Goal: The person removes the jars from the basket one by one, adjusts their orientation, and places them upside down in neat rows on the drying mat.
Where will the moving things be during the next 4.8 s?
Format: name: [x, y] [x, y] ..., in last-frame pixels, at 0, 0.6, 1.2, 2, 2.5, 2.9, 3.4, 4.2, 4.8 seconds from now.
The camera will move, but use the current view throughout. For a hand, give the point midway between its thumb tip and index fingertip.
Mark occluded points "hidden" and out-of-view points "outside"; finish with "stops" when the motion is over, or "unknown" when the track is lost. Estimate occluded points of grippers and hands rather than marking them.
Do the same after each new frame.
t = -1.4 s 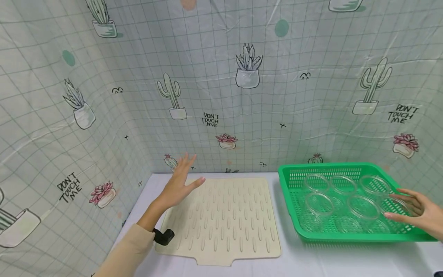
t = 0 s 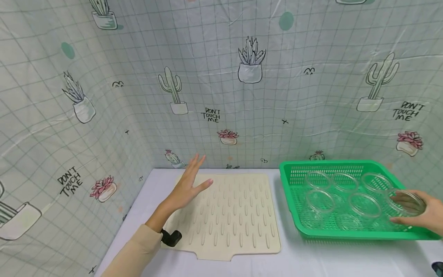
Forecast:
clear plastic jar: [397, 207] [408, 196] [384, 185] [337, 181] [307, 183] [289, 185] [276, 181] [267, 180] [264, 178]
left hand: [210, 168] [216, 168] [227, 172] [239, 180] [253, 184] [263, 184] [266, 176] [263, 177] [252, 174]

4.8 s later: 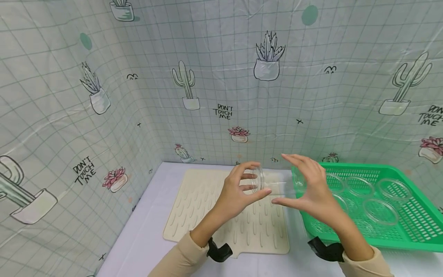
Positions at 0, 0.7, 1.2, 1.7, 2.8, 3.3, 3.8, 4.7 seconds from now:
clear plastic jar: [278, 182] [274, 176] [274, 175] [271, 176] [254, 174] [242, 174] [231, 171] [218, 167]
left hand: [265, 177] [257, 173] [257, 174] [254, 173] [209, 189] [200, 200] [198, 206] [199, 210]
right hand: [278, 178] [292, 165] [291, 171] [288, 172] [270, 168] [257, 166] [246, 163] [223, 156]

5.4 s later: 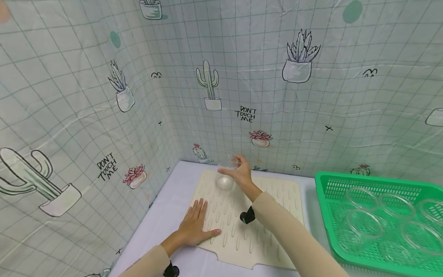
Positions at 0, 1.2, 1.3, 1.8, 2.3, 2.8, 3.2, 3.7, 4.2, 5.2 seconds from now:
right hand: [228, 162] [225, 162] [227, 160] [241, 154] [274, 159] [327, 170] [378, 186] [423, 209] [433, 219] [414, 231]

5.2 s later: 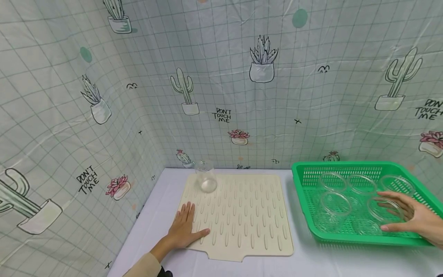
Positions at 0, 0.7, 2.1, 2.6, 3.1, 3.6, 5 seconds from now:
clear plastic jar: [378, 217] [383, 215] [385, 189] [355, 182] [330, 176] [311, 171] [274, 167]
left hand: [203, 215] [202, 214] [224, 190] [243, 176] [268, 168] [284, 164] [273, 168]
right hand: [376, 205] [378, 207] [380, 179] [351, 174] [323, 170] [302, 168] [269, 165]

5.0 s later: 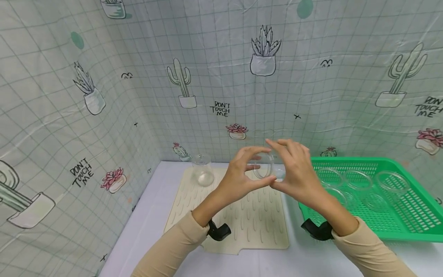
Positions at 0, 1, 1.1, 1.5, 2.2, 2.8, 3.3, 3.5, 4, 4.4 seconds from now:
clear plastic jar: [276, 165] [269, 154] [269, 154] [269, 155] [272, 156] [270, 157] [261, 155] [257, 156] [246, 159] [241, 161]
left hand: [273, 164] [254, 154] [254, 154] [253, 155] [254, 154] [241, 154] [220, 162] [213, 166] [205, 180] [204, 190]
right hand: [268, 162] [294, 149] [293, 150] [287, 152] [287, 153] [286, 150] [276, 148] [271, 148] [260, 149] [251, 152]

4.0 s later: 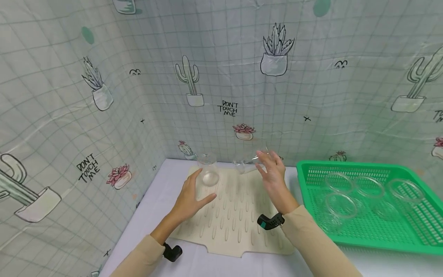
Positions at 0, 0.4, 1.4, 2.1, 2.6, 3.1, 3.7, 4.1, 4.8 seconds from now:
clear plastic jar: [253, 160] [247, 162] [235, 170] [231, 170] stops
left hand: [210, 180] [208, 190] [208, 205] [208, 206] unknown
right hand: [268, 151] [258, 153] [236, 160] [231, 161] [229, 162] [232, 161] [232, 160] [237, 152] [270, 140]

